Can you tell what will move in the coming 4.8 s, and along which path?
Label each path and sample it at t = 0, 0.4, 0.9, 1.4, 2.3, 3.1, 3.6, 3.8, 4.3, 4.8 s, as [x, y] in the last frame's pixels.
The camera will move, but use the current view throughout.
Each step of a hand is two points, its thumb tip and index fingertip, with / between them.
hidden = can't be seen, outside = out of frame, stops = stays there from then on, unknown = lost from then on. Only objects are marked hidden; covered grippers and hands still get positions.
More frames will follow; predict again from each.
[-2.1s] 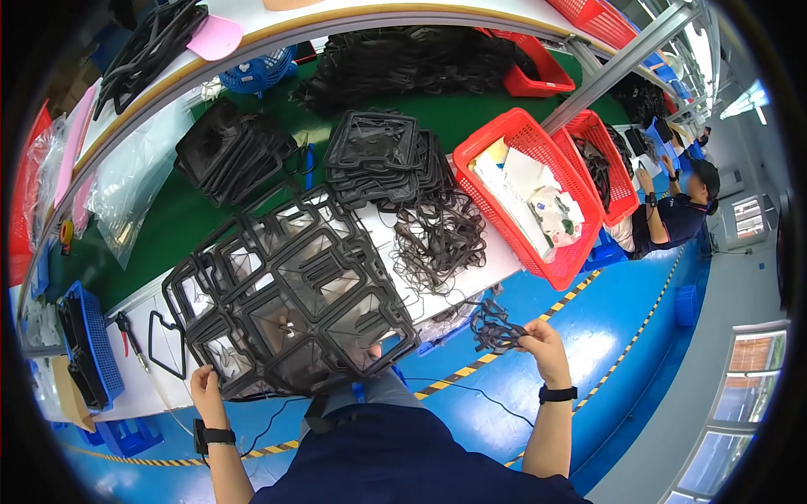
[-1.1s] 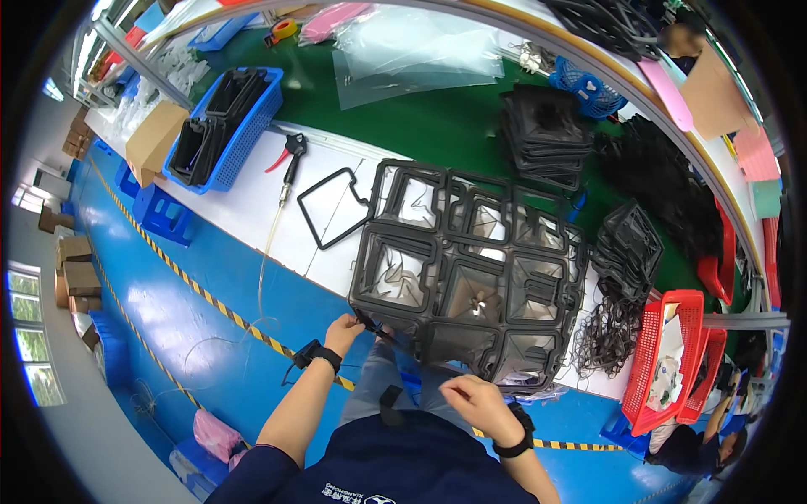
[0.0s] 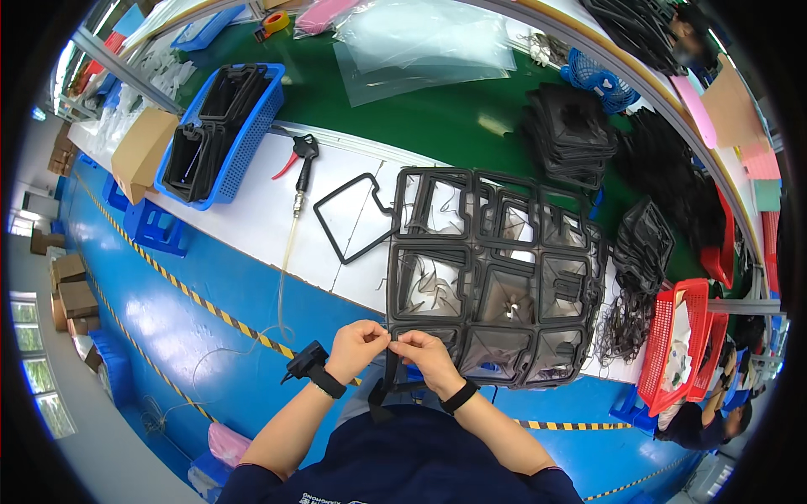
black rubber gasket sheet: [494, 277] [495, 277] [504, 270] [504, 262] [502, 265] [503, 256] [518, 251] [514, 249] [517, 257] [515, 263]
bunch of black rubber gaskets: hidden [576, 376] [510, 306] [434, 274] [604, 303] [539, 280] [437, 227] [432, 219] [462, 211] [653, 279]
left hand: [389, 338]/[387, 340] [370, 324]/[366, 324] [392, 307]/[396, 309] [399, 253]/[407, 255] [364, 251]/[358, 253] [398, 217]/[393, 205] [411, 202]/[407, 203] [410, 198]/[408, 199] [395, 200]/[390, 202] [402, 184]/[393, 171]
right hand: [393, 345]/[393, 343] [658, 382]/[648, 382] [474, 288]/[465, 288] [411, 257]/[408, 261] [688, 338]/[649, 323] [536, 275]/[528, 269] [429, 192]/[424, 204] [422, 184]/[416, 191] [454, 189]/[453, 200] [678, 253]/[668, 265]

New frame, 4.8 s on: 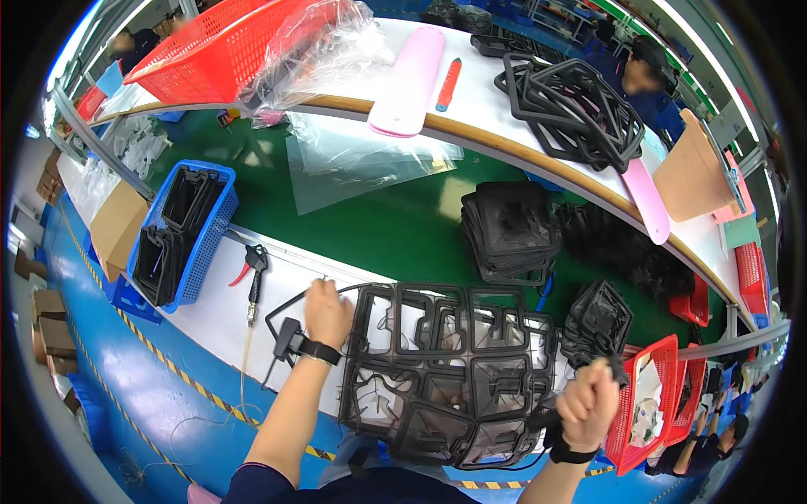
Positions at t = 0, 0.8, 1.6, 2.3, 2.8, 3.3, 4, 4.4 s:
black rubber gasket sheet: [454, 368] [452, 372] [468, 373] [476, 384] [489, 387] [486, 383] [470, 395] [469, 400]
bunch of black rubber gaskets: [577, 397] [455, 325] [576, 366] [508, 319] [518, 318] [518, 319] [645, 383] [603, 399]
left hand: [343, 298]/[334, 286] [407, 327]/[406, 330] [443, 327]/[430, 320] [478, 323]/[476, 324] [489, 321]/[488, 325] [486, 325]/[483, 330] [437, 309]/[433, 302] [465, 365]/[453, 360]
right hand: [610, 368]/[596, 382] [427, 316]/[427, 324] [580, 343]/[576, 356] [488, 315]/[487, 321] [504, 316]/[504, 321] [499, 322]/[499, 324] [692, 391]/[676, 403] [606, 397]/[598, 402]

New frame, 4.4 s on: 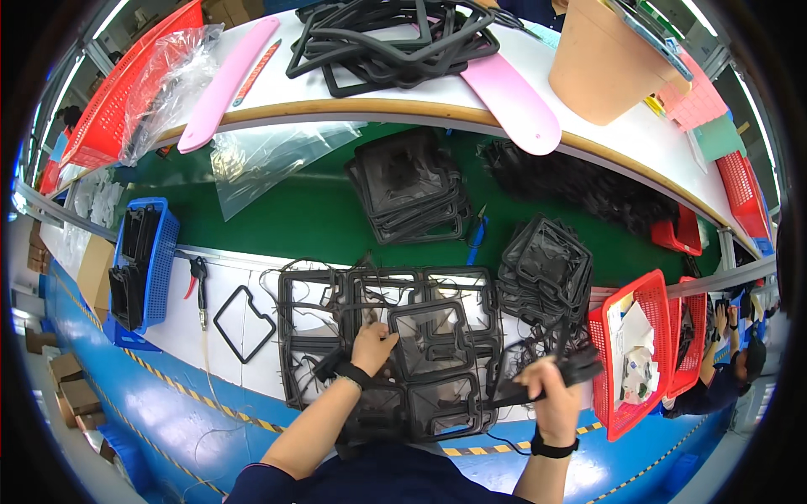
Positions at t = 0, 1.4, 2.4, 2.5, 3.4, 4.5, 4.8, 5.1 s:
black rubber gasket sheet: [410, 372] [410, 378] [415, 386] [410, 388] [397, 395] [398, 393] [408, 386] [411, 391]
bunch of black rubber gaskets: [542, 368] [449, 338] [551, 424] [508, 420] [445, 440] [391, 394] [521, 438] [562, 439]
left hand: [398, 335]/[386, 331] [403, 341]/[404, 345] [340, 365]/[327, 369] [348, 388]/[339, 387] [357, 388]/[357, 386] [348, 388]/[344, 390] [327, 372]/[322, 367] [356, 388]/[343, 380]
right hand: [545, 365]/[537, 371] [409, 345]/[411, 344] [598, 420]/[591, 402] [557, 415]/[547, 402] [440, 437]/[445, 434] [373, 401]/[372, 392] [584, 445]/[572, 439] [562, 434]/[559, 427]

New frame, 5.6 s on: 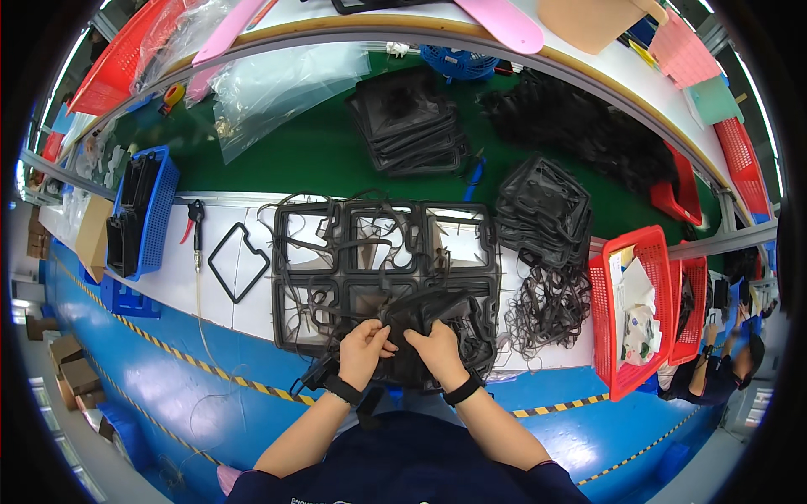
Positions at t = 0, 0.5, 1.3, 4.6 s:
bunch of black rubber gaskets: [429, 328] [433, 325] [615, 377] [572, 212]
left hand: [387, 330]/[387, 327] [394, 334]/[392, 336] [371, 318]/[367, 315] [541, 221]/[523, 203]
right hand: [408, 329]/[418, 328] [400, 334]/[405, 327] [673, 392]/[672, 341] [608, 225]/[624, 220]

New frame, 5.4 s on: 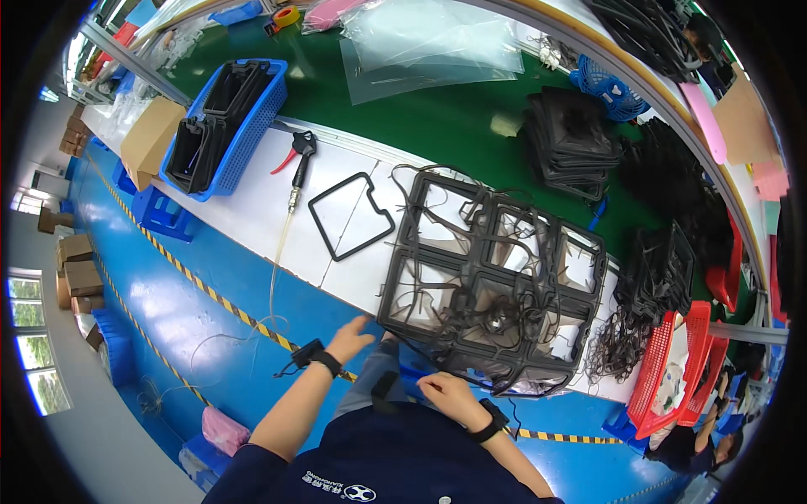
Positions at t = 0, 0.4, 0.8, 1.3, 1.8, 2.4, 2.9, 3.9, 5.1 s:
tangle of black rubber trimmings: [485, 277] [485, 277] [485, 277] [485, 277] [485, 277] [488, 282] [509, 306] [584, 460] hidden
bunch of black rubber gaskets: hidden [376, 368] [377, 369] [381, 368] [417, 369] [561, 448] [602, 420] [608, 478] [555, 358]
left hand: [371, 330]/[369, 320] [373, 351]/[377, 353] [376, 344]/[375, 345] [378, 342]/[378, 344] [378, 337]/[369, 339] [422, 316]/[410, 301] [525, 394]/[545, 385] [420, 316]/[423, 306] [383, 276]/[381, 277]
right hand: [426, 386]/[425, 380] [388, 353]/[389, 347] [383, 351]/[390, 348] [386, 352]/[400, 349] [449, 367]/[450, 361] [622, 441]/[614, 431] [568, 434]/[615, 389] [610, 485]/[612, 480] [564, 365]/[554, 342]

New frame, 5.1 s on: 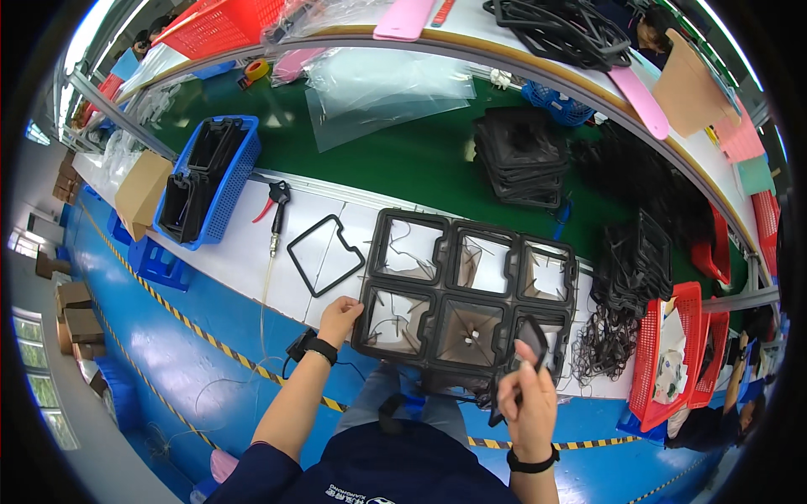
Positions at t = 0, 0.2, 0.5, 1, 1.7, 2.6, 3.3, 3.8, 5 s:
black rubber gasket sheet: [469, 302] [469, 302] [465, 299] [467, 297] [468, 300] [468, 298] [474, 287] [475, 287] [486, 301]
bunch of black rubber gaskets: [520, 363] [430, 331] [381, 327] [386, 315] [381, 321] [512, 276] [426, 252] [430, 247] [490, 254]
left hand: [361, 307]/[359, 308] [367, 310]/[363, 312] [371, 313]/[370, 315] [380, 301]/[382, 304] [377, 295]/[375, 302] [380, 295]/[369, 297] [414, 241]/[410, 244] [402, 243]/[398, 244] [453, 252]/[452, 251]
right hand: [529, 368]/[518, 347] [425, 324]/[421, 317] [381, 299]/[380, 308] [381, 307]/[378, 313] [379, 305]/[377, 309] [502, 264]/[491, 266] [408, 249]/[408, 255] [414, 247]/[418, 252] [465, 249]/[460, 255]

